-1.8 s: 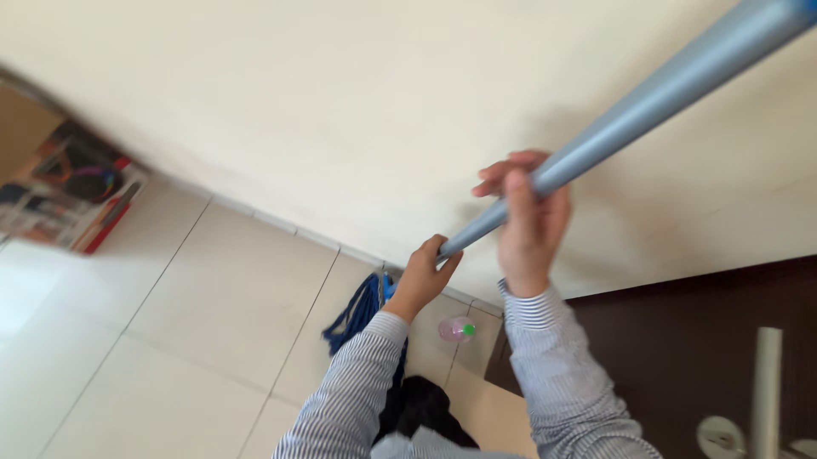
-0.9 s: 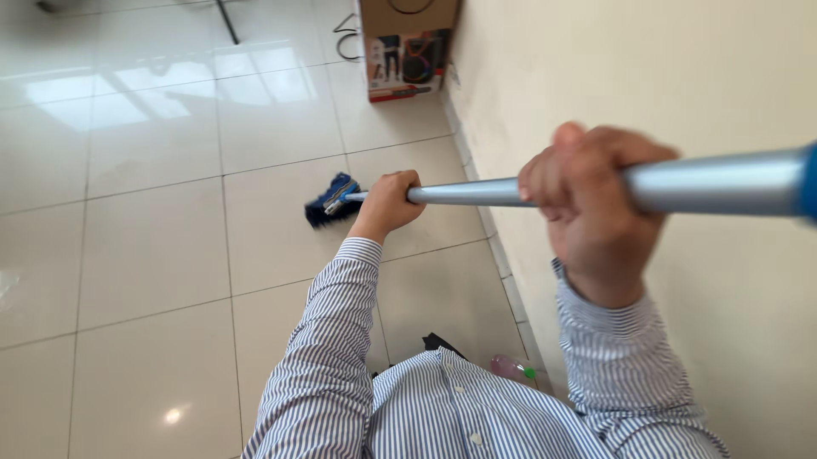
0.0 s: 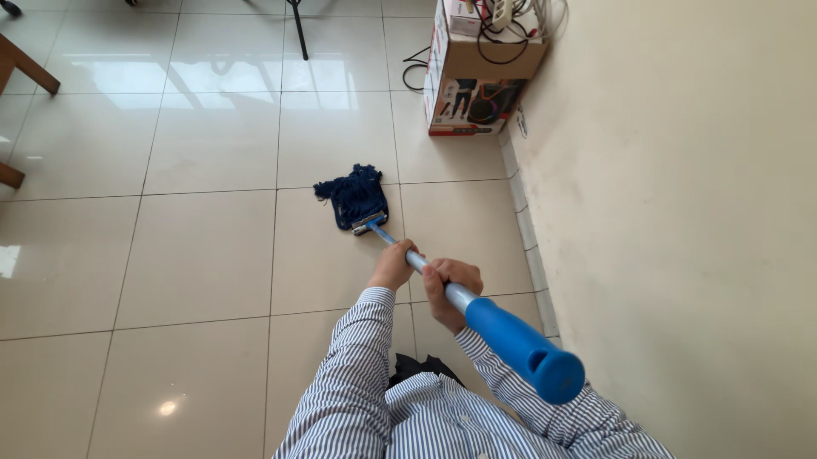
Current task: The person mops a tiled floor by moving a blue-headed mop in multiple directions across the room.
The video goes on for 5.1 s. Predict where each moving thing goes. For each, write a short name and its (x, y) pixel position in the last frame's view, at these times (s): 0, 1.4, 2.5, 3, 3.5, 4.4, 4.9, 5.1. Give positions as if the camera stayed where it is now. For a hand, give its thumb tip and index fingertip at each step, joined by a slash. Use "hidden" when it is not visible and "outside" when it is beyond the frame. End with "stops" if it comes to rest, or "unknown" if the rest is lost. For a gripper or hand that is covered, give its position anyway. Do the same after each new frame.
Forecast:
blue-headed mop with silver pole: (415, 260) (384, 109) (444, 172) (451, 158) (421, 126) (494, 176) (530, 192) (520, 172)
left hand: (420, 258)/(415, 252) (389, 131)/(388, 124) (443, 207)/(451, 206) (459, 197)/(448, 197) (428, 149)/(420, 147) (498, 218)/(484, 217) (521, 224)/(515, 226) (515, 197)/(505, 198)
right hand: (426, 264)/(442, 285) (388, 85)/(394, 102) (455, 140)/(452, 151) (481, 125)/(470, 151) (429, 108)/(422, 118) (530, 132)/(516, 156) (584, 159)/(573, 186) (552, 149)/(542, 157)

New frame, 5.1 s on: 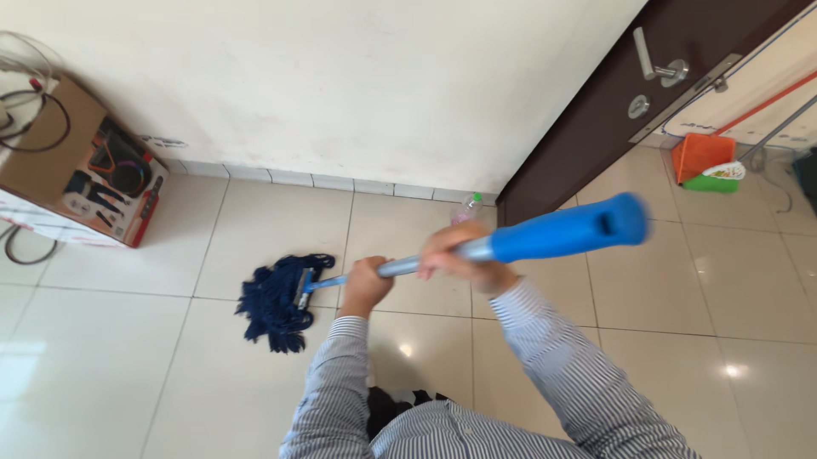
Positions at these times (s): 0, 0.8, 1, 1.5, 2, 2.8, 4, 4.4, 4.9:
blue-headed mop with silver pole: (393, 268) (365, 255) (414, 244) (544, 215) (475, 207) (319, 215) (395, 203) (317, 224) (472, 188)
left hand: (394, 262)/(388, 272) (362, 259)/(352, 263) (412, 247)/(405, 245) (530, 225)/(519, 237) (468, 217)/(460, 227) (316, 231)/(306, 225) (395, 219)/(398, 218) (314, 236)/(303, 231) (460, 210)/(456, 210)
right hand: (435, 261)/(433, 270) (394, 248)/(408, 255) (453, 227)/(452, 234) (647, 181)/(650, 193) (546, 164)/(559, 182) (338, 200)/(338, 204) (426, 173)/(451, 186) (338, 217)/(345, 223) (552, 136)/(556, 145)

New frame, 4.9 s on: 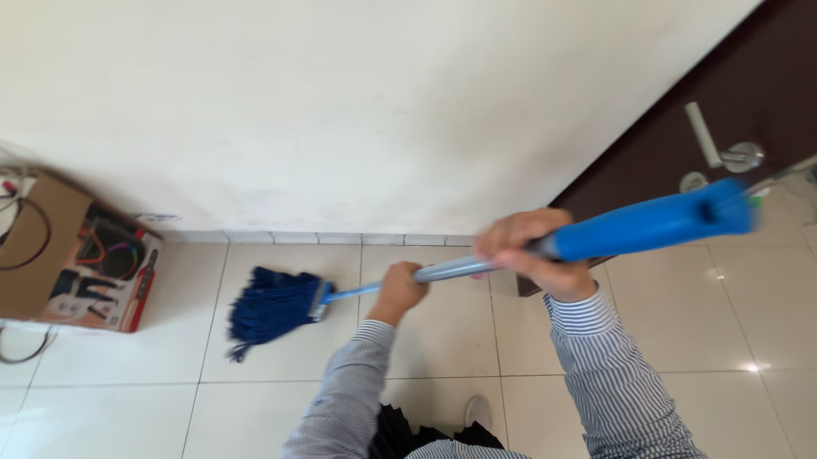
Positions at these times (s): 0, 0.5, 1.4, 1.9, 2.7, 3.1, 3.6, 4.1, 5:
blue-headed mop with silver pole: (431, 273) (479, 273) (292, 295) (459, 247) (429, 258) (293, 270) (325, 294) (488, 329) (402, 381)
left hand: (429, 275)/(425, 273) (470, 278)/(469, 278) (290, 288)/(283, 282) (455, 253)/(453, 242) (430, 261)/(432, 258) (295, 273)/(293, 264) (326, 294)/(324, 284) (489, 320)/(492, 313) (406, 356)/(405, 356)
right hand: (507, 260)/(515, 266) (600, 252)/(602, 266) (321, 305)/(350, 309) (513, 226)/(543, 247) (476, 257)/(510, 264) (301, 280)/(326, 282) (349, 298)/(371, 305) (532, 364)/(582, 366) (445, 456)/(486, 433)

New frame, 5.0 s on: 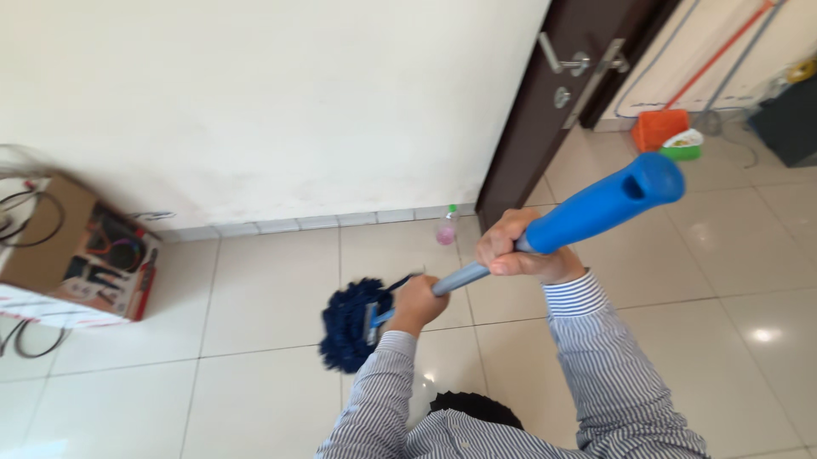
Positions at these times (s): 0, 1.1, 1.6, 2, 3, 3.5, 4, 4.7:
blue-headed mop with silver pole: (447, 284) (356, 331) (489, 330) (500, 344) (268, 421) (372, 383) (538, 381) (423, 400)
left hand: (444, 291)/(442, 294) (356, 332)/(359, 322) (503, 313)/(496, 317) (529, 330)/(521, 326) (268, 415)/(266, 408) (370, 380)/(376, 374) (544, 378)/(539, 372) (431, 383)/(432, 382)
right hand: (492, 271)/(519, 262) (406, 293)/(414, 302) (512, 357)/(545, 357) (508, 375)/(545, 357) (286, 452)/(307, 442) (413, 385)/(439, 391) (556, 444)/(605, 437) outside/(484, 447)

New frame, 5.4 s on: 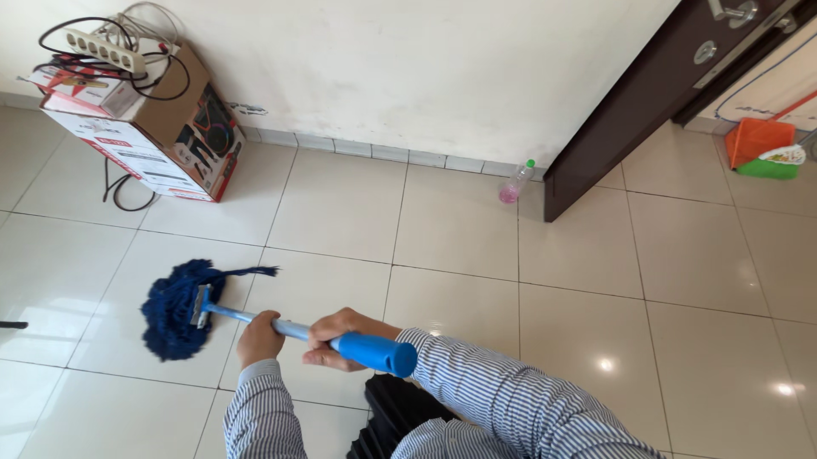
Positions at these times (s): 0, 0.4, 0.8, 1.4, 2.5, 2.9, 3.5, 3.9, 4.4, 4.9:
blue-headed mop with silver pole: (286, 328) (380, 310) (570, 338) (649, 374) (248, 392) (295, 395) outside outside outside outside
left hand: (283, 322)/(276, 316) (370, 314)/(357, 311) (542, 342)/(542, 335) (637, 377)/(623, 364) (256, 378)/(251, 368) (297, 380)/(293, 374) (558, 445)/(550, 437) outside/(574, 454) (413, 429)/(410, 426) outside/(224, 446)
right hand: (311, 362)/(326, 357) (430, 308)/(445, 314) (714, 347)/(746, 366) (728, 439)/(768, 422) (257, 443)/(268, 436) (323, 436)/(331, 436) outside outside outside outside

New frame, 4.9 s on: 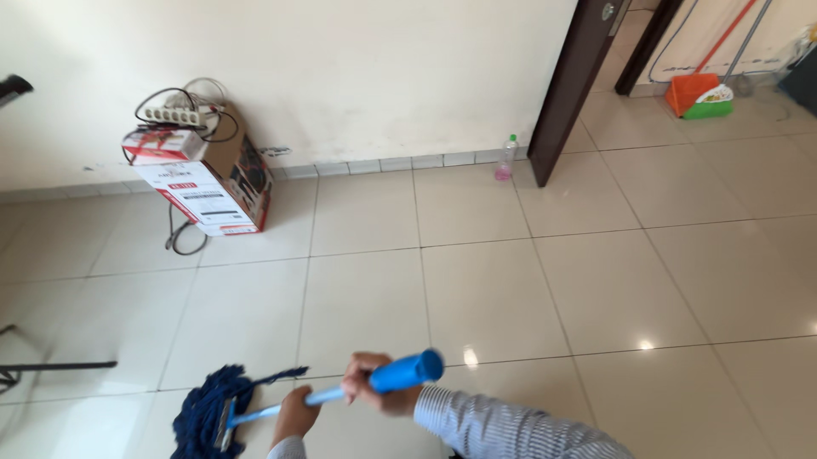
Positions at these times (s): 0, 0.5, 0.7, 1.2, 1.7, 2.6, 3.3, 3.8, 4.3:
blue-headed mop with silver pole: (319, 398) (307, 393) (358, 371) (555, 356) (610, 342) (316, 442) (515, 404) (576, 433) (535, 426)
left hand: (321, 391)/(313, 380) (310, 391)/(301, 388) (357, 373)/(353, 373) (554, 356)/(549, 351) (597, 342)/(587, 339) (332, 412)/(321, 413) (504, 394)/(499, 395) (590, 417)/(587, 409) (540, 415)/(529, 407)
right hand: (345, 385)/(355, 389) (336, 379)/(351, 382) (400, 344)/(409, 352) (608, 363)/(635, 366) (654, 343)/(686, 344) (344, 453)/(358, 445) (612, 387)/(640, 420) outside outside

